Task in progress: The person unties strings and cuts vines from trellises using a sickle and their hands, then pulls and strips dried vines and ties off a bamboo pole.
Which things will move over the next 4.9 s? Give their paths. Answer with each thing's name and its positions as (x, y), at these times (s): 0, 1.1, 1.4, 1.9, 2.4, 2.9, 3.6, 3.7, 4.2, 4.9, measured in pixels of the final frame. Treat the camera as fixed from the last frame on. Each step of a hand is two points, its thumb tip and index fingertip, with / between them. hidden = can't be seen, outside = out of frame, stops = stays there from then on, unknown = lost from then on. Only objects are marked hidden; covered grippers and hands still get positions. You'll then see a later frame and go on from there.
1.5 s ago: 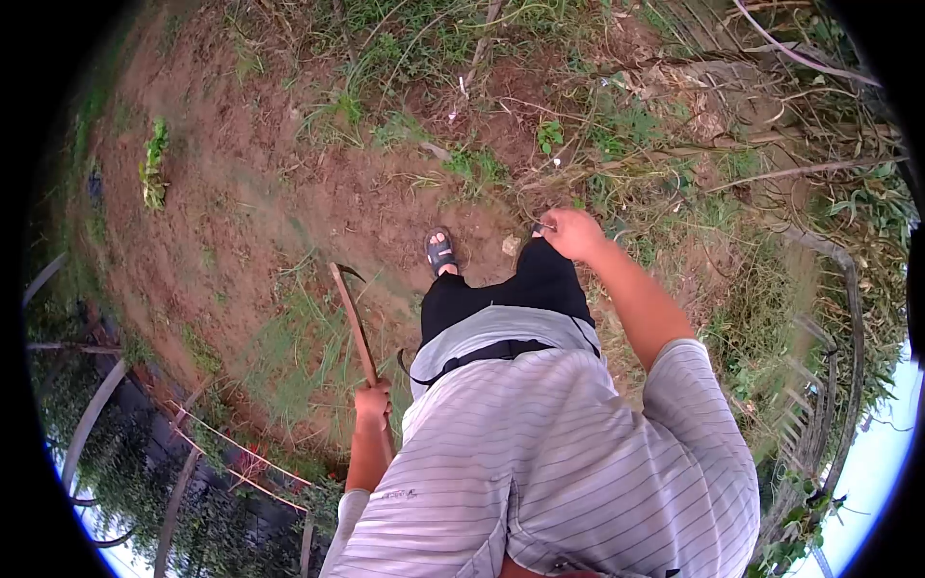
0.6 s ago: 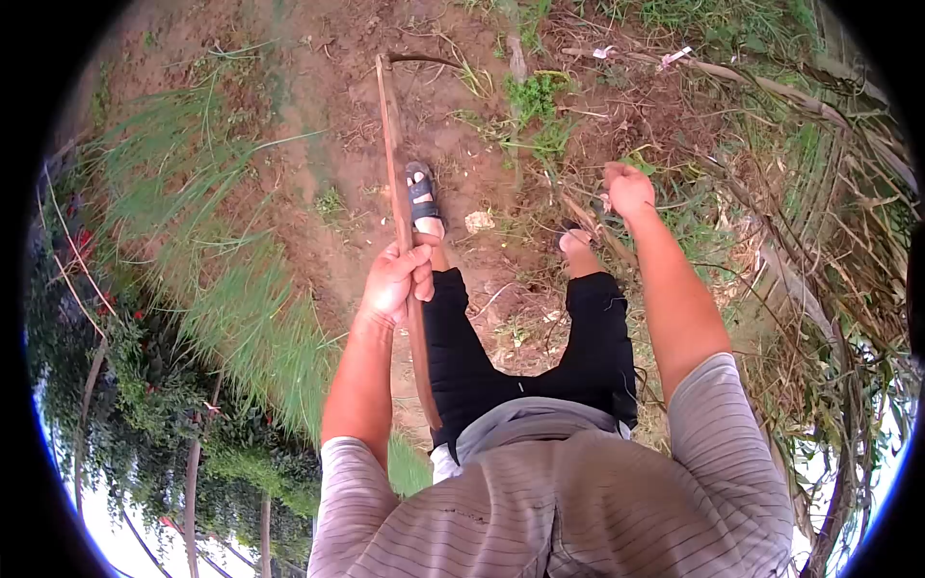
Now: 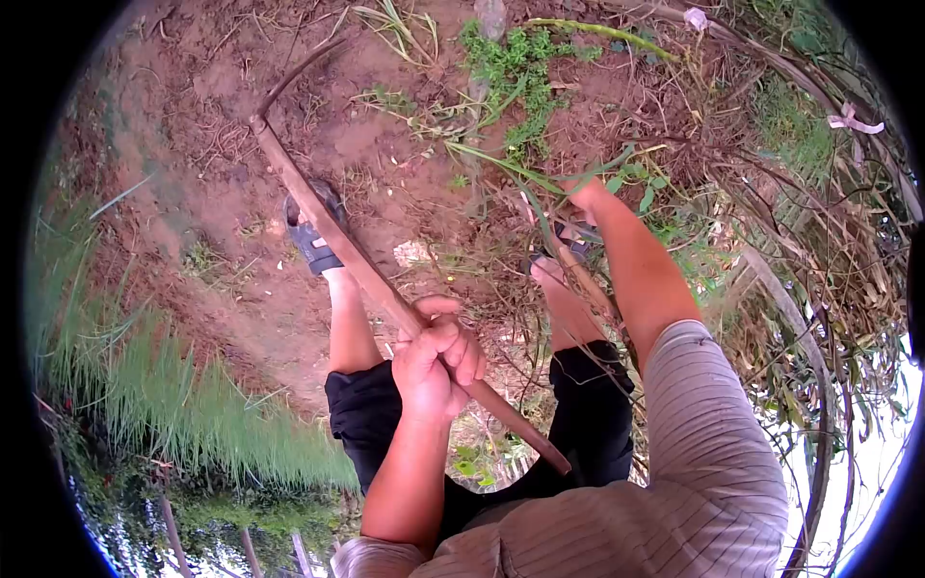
sickle with long wooden handle: (361, 272) (345, 221) (362, 240) (354, 232) (344, 197) (367, 194) (353, 172) (356, 174) (361, 202) (275, 192)
left hand: (445, 324)/(454, 302) (422, 325)/(425, 303) (428, 304)/(429, 281) (434, 287)/(436, 264) (438, 274)/(439, 251) (456, 259)/(454, 237) (460, 259)/(459, 239) (461, 262)/(460, 243) (475, 301)/(476, 277) (406, 306)/(404, 282)
right hand: (561, 183)/(560, 187) (557, 211)/(562, 211) (572, 220)/(575, 217) (589, 177)/(598, 185) (639, 141)/(644, 158) (670, 178)/(678, 157) (676, 147)/(686, 144) (674, 145)/(683, 143) (663, 228)/(664, 224) (624, 80)/(612, 48)

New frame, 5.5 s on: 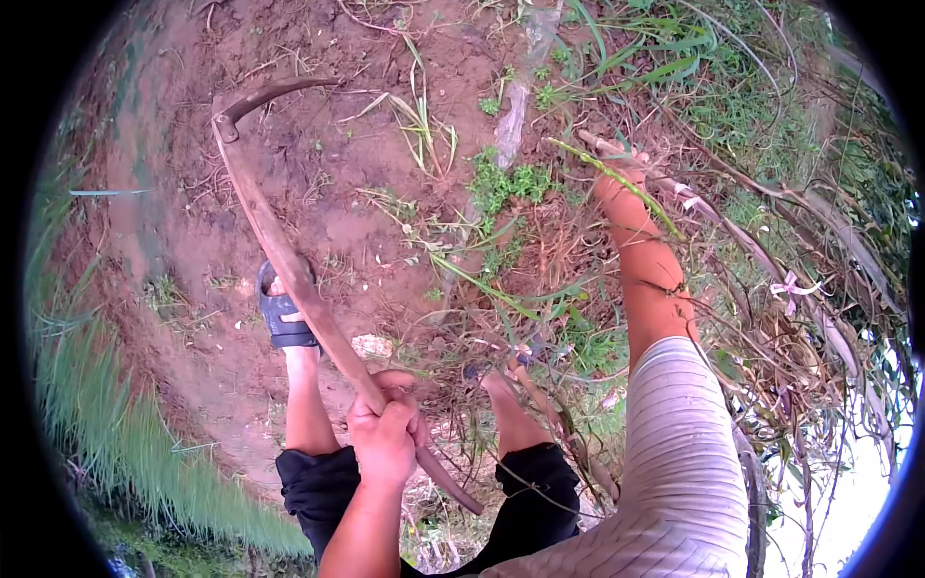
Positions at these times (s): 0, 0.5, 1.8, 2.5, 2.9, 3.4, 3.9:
sickle with long wooden handle: (301, 289) (329, 309) (327, 336) (293, 367) (291, 434) (276, 528) hidden
bamboo pole: (585, 455) (585, 455) (585, 455) (589, 450) (591, 447) (752, 541) (775, 528)
left hand: (407, 401)/(409, 381) (408, 416)/(411, 399) (404, 395)/(406, 376) (383, 412)/(385, 393) (376, 413)/(375, 390) (407, 451)/(410, 417) unknown
right hand: (595, 164)/(596, 153) (582, 178)/(584, 177) (564, 349)/(577, 330) (511, 369)/(524, 372) (597, 437)/(611, 433) (670, 480)/(683, 472) (661, 504)/(660, 489)

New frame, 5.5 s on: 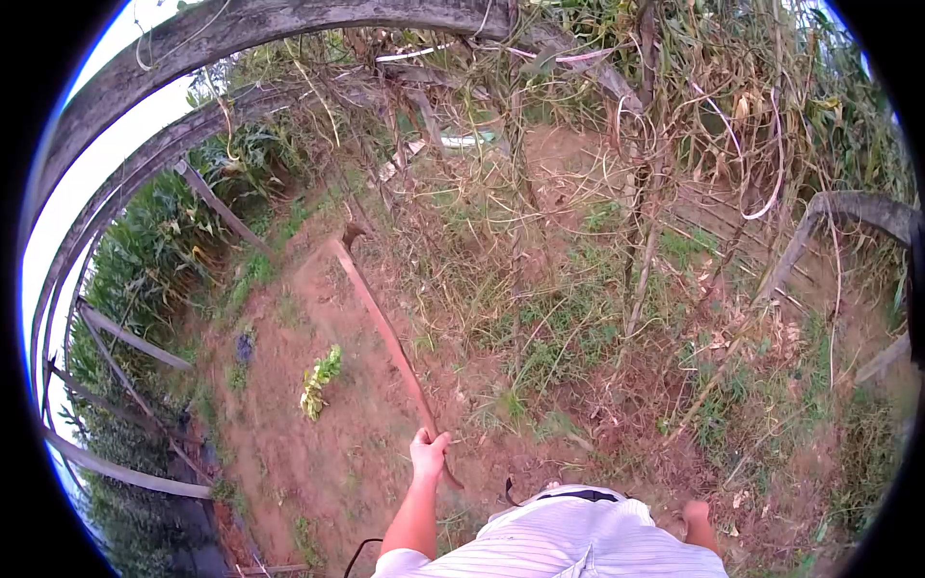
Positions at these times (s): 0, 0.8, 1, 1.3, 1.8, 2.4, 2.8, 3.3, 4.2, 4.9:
sickle with long wooden handle: (393, 347) (441, 161) (466, 160) (466, 178) (472, 211) stops
bamboo pole: (718, 376) (718, 376) (718, 376) (718, 376) (718, 376) (769, 302) (796, 329) (740, 359) (735, 446) (746, 417)
tangle of dried vines: hidden hidden hidden hidden hidden (769, 303) (798, 328) (738, 374) (695, 504) (709, 490)
left hand: (447, 432)/(443, 436) (472, 192)/(470, 205) (481, 210)/(473, 218) (484, 241)/(481, 241) (477, 357)/(472, 348) (462, 498)/(460, 500) (595, 425)/(595, 423) (718, 479)/(722, 477) (725, 486)/(729, 487) (735, 476)/(721, 479)
right hand: (683, 507)/(686, 507) (676, 525)/(678, 525) (650, 540)/(653, 538) (658, 491)/(659, 490) (726, 375)/(739, 374) (746, 341)/(741, 361) (782, 336)/(777, 361) (785, 412)/(794, 416) (681, 539)/(683, 535) (690, 523)/(693, 515)

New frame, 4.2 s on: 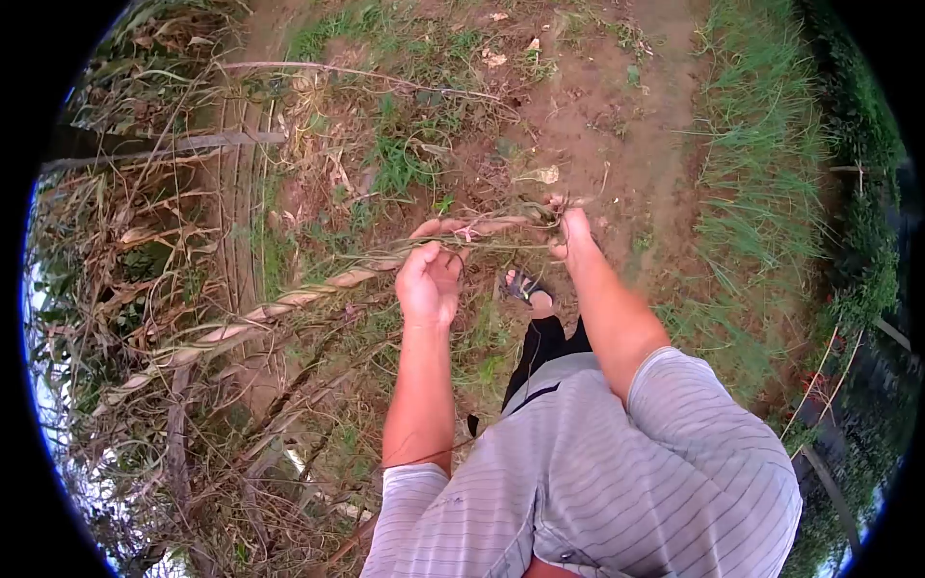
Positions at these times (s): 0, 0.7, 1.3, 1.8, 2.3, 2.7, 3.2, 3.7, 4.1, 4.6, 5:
bamboo pole: (369, 270) (330, 262) (376, 263) (379, 267) (378, 240) (380, 233) (369, 235) (368, 249) (357, 234) (373, 217) (365, 206)
tangle of dried vines: (484, 238) (458, 227) (507, 227) (519, 232) (516, 243) (512, 248) (481, 196) (480, 210) (459, 202) (472, 176) (478, 160)
pink plastic tie: (465, 233) (447, 213) (487, 213) (485, 233) (472, 221) (467, 216) (474, 199) (458, 220) (449, 199) (473, 166) (443, 160)
left hand: (431, 243)/(433, 223) (413, 224)/(429, 235) (444, 235)/(454, 232) (447, 241)/(456, 233) (432, 222)/(441, 217) (428, 214)/(438, 210) (441, 203)/(448, 201) (417, 224)/(421, 217) (380, 265)/(389, 247) (504, 291)/(514, 279) (624, 126)/(619, 128)
right hand: (550, 193)/(543, 195) (521, 207)/(507, 209) (575, 217)/(562, 205) (556, 211)/(550, 218) (545, 230)/(548, 239) (546, 249)/(556, 251) (624, 292)/(626, 241) (625, 177)/(622, 158) (603, 192)/(608, 185) (615, 151)/(620, 146) (605, 127)/(599, 121)

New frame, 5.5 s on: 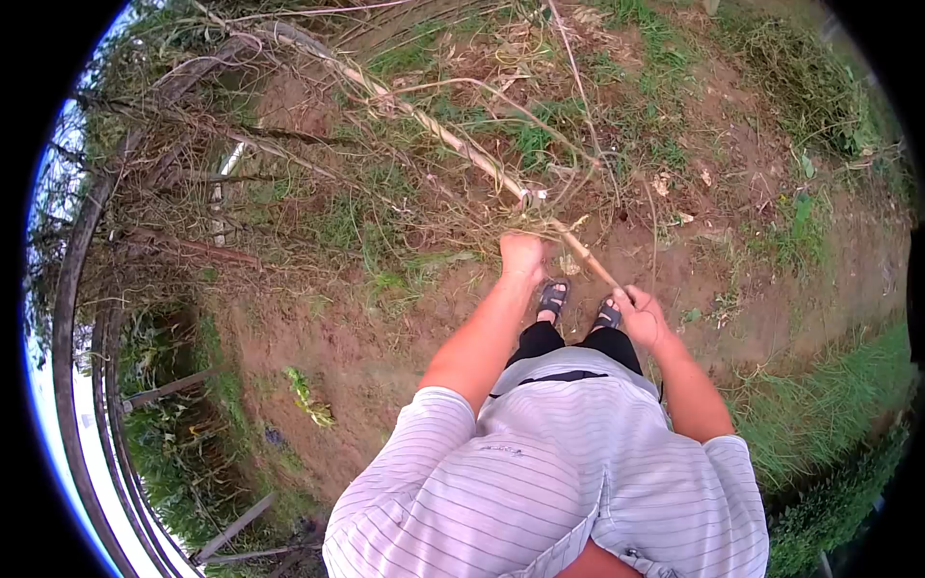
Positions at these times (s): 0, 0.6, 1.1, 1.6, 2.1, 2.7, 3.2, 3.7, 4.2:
bamboo pole: (455, 142) (453, 145) (453, 156) (443, 144) (450, 164) (459, 159) (467, 171) (460, 160) (464, 160)
tangle of dried vines: (513, 214) (495, 172) (461, 159) (458, 155) (457, 169) (463, 175) (477, 192) (497, 183) (495, 190)
pink plastic tie: (539, 195) (517, 184) (521, 213) (525, 210) (708, 169) hidden hidden hidden hidden
left hand: (544, 221)/(545, 216) (491, 166)/(500, 165) (472, 159)/(472, 153) (471, 152)/(471, 149) (472, 166)/(476, 160) (477, 199)/(486, 192) (544, 210)/(551, 220) (520, 204)/(530, 209) (520, 245)/(509, 210)
right hand: (614, 294)/(618, 300) (617, 308)/(625, 306) (583, 278)/(594, 262) (541, 189)/(533, 193) (707, 155)/(691, 148) (560, 260)/(562, 273) (557, 269)/(572, 279) (557, 263)/(573, 272) (561, 261)/(575, 274)

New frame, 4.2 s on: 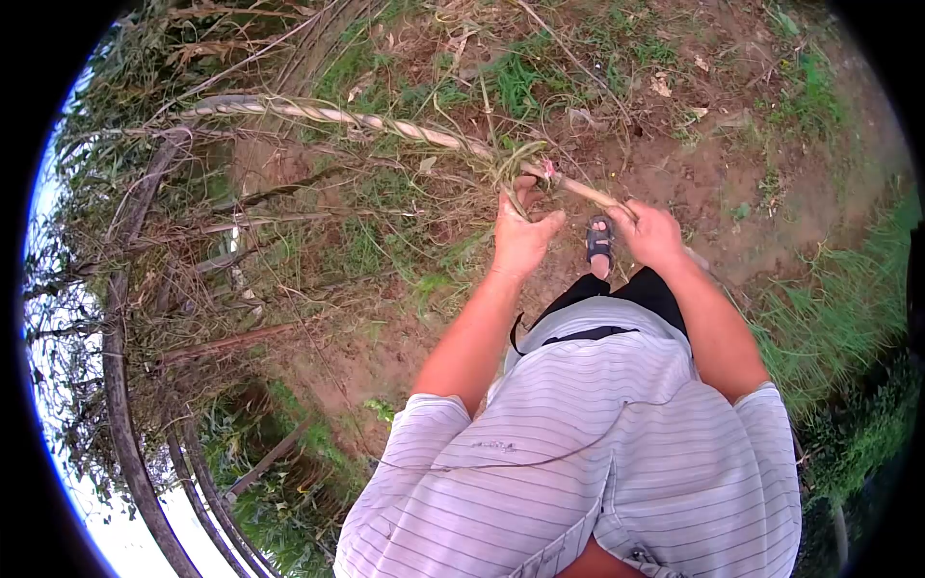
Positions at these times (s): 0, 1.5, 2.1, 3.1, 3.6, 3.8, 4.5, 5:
bamboo pole: (455, 143) (451, 120) (437, 103) (447, 115) (453, 129) (441, 123) (457, 128) (409, 108)
tangle of dried vines: (506, 163) (522, 135) (470, 108) (444, 120) (445, 135) (403, 118) (420, 127) (454, 126)
left hand: (559, 214)/(531, 179) (604, 201)/(594, 197) (507, 98)/(514, 99) (496, 112)/(494, 114) (491, 138)/(487, 137) (443, 122)/(445, 121) (474, 121)/(471, 127) (530, 129)/(520, 114)
right hand: (610, 215)/(628, 222) (643, 193)/(654, 202) (718, 238)/(731, 243) (731, 268)/(736, 269) (736, 257)/(743, 258) (742, 265)/(749, 266) (685, 212)/(679, 197) (604, 191)/(622, 202)

